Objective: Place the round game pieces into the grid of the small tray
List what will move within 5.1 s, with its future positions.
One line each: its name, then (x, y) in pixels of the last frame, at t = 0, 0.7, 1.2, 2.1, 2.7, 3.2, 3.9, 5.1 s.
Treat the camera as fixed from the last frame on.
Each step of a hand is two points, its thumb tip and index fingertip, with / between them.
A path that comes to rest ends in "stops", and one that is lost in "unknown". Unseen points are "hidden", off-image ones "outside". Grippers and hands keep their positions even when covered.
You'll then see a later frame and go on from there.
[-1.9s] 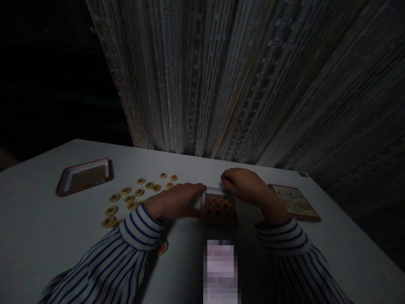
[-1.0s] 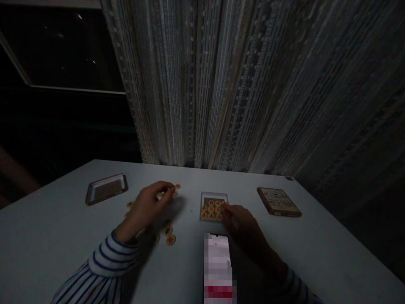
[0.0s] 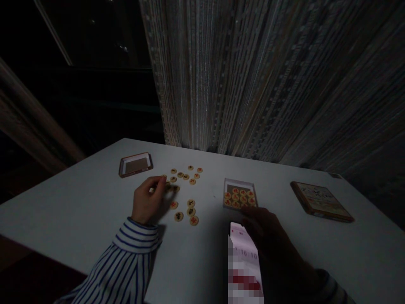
round wooden game piece with red character: (194, 221) (194, 221) (194, 221) (194, 221) (194, 220) (195, 212) (211, 186) (230, 184)
left hand: (165, 179)/(166, 181) (166, 181)/(167, 182) (189, 210)/(189, 208) (191, 227)/(200, 215) (193, 222)/(200, 217) (197, 215)/(202, 206) (212, 188)/(214, 181) (228, 193)/(231, 184)
right hand: (246, 220)/(241, 211) (250, 222)/(243, 215) (247, 221)/(243, 214) (241, 227)/(238, 217) (241, 229)/(236, 218) (240, 229)/(236, 218) (242, 227)/(237, 217) (233, 187)/(230, 188)

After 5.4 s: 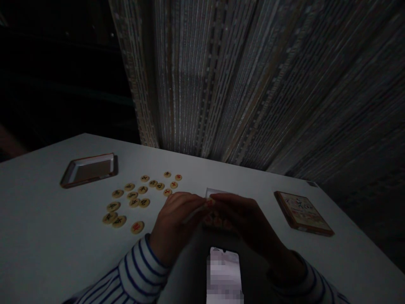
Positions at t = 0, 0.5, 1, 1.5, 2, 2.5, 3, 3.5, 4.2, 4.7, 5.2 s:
round wooden game piece with red character: (210, 203) (207, 203) (206, 202) (209, 205) (206, 204) (206, 203) (210, 204) (220, 184) (213, 194) (211, 200) (210, 201)
left hand: (202, 211)/(209, 202) (200, 207)/(210, 193) (203, 205)/(207, 195) (204, 209)/(210, 203) (204, 204)/(205, 194) (202, 202)/(203, 196) (201, 200)/(202, 197) (197, 199)/(197, 197) (198, 207)/(200, 201) stops
right hand: (214, 207)/(208, 200) (211, 212)/(205, 204) (210, 213)/(208, 205) (209, 210)/(207, 210) (212, 207)/(205, 205) (209, 209)/(202, 205) (210, 210)/(208, 203) (221, 189)/(217, 181) (212, 196)/(211, 191) (210, 200)/(210, 200) (210, 201)/(211, 203)

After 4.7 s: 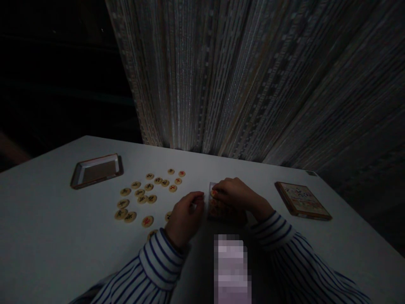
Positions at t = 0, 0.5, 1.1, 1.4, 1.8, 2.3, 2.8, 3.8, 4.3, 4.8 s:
round wooden game piece with red character: (147, 221) (147, 221) (147, 221) (147, 221) (147, 221) (147, 221) (147, 221) (148, 221) (148, 220) (151, 208)
left hand: (202, 200)/(205, 195) (202, 200)/(205, 196) (201, 201)/(205, 197) (201, 201)/(205, 196) (202, 201)/(205, 197) (202, 201)/(205, 196) (200, 196)/(201, 192) (185, 191)/(188, 187) (147, 226)/(156, 213) (148, 216)/(155, 208)
right hand: (214, 194)/(214, 194) (214, 194)/(215, 196) (219, 194)/(214, 194) (219, 195)/(215, 196) (218, 195)/(215, 195) (225, 173)/(220, 171) (232, 167)/(226, 163) (205, 163)/(198, 161) (198, 175)/(194, 171) (199, 175)/(194, 169)

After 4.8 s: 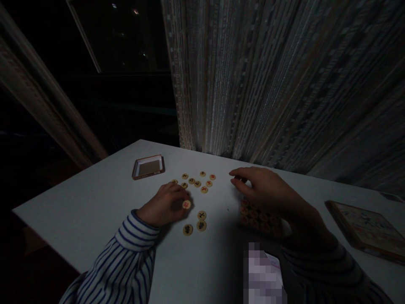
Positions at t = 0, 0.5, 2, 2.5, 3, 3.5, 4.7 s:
round wooden game piece with red character: (187, 204) (195, 186) (238, 167) (241, 165) (239, 166) (240, 170) (242, 162)
left hand: (185, 210)/(190, 205) (195, 189)/(196, 181) (241, 172)/(243, 162) (240, 170)/(243, 162) (243, 170)/(244, 164) (243, 166)/(245, 166) (242, 162)/(242, 160)
right hand: (234, 180)/(228, 174) (238, 177)/(231, 172) (246, 172)/(240, 169) (245, 172)/(242, 165) (245, 173)/(242, 168) (243, 175)/(241, 170) (247, 167)/(244, 164)

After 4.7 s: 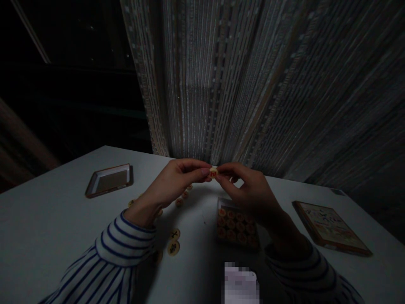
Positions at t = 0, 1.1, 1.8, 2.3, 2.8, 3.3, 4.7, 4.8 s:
round wooden game piece with red character: (213, 172) (214, 175) (220, 186) (225, 191) (227, 199) (226, 204) stops
left hand: (212, 173)/(212, 170) (214, 172)/(213, 173) (213, 177)/(211, 175) (210, 179)/(208, 176) (210, 179)/(208, 178) (210, 180)/(209, 179) (213, 183)/(211, 184) (213, 183)/(211, 184)
right hand: (218, 177)/(215, 173) (215, 184)/(211, 170) (223, 191)/(218, 184) (226, 195)/(223, 189) (228, 201)/(228, 200) (228, 204)/(227, 203) (232, 202)/(231, 205) (231, 202)/(231, 205)

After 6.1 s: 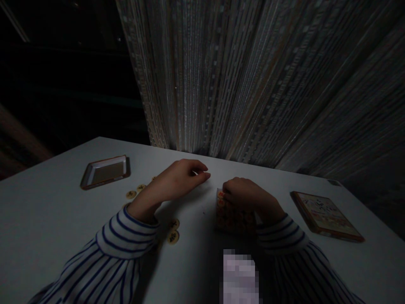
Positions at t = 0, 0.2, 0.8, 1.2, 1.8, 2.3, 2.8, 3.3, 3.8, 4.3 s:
left hand: (211, 174)/(210, 176) (209, 175)/(209, 175) (198, 165)/(194, 168) (186, 157)/(185, 161) (181, 150)/(179, 156) (173, 165)/(170, 167) (136, 178)/(140, 172) (132, 177)/(135, 170) (162, 190)/(163, 183) (173, 196)/(174, 188)
right hand: (226, 192)/(228, 195) (228, 190)/(229, 193) (227, 169)/(225, 170) (227, 166)/(223, 165) (224, 168)/(215, 163) (224, 167)/(212, 160) (225, 167)/(214, 160) (211, 157)/(204, 153) (212, 164)/(206, 159) (209, 169)/(205, 164)

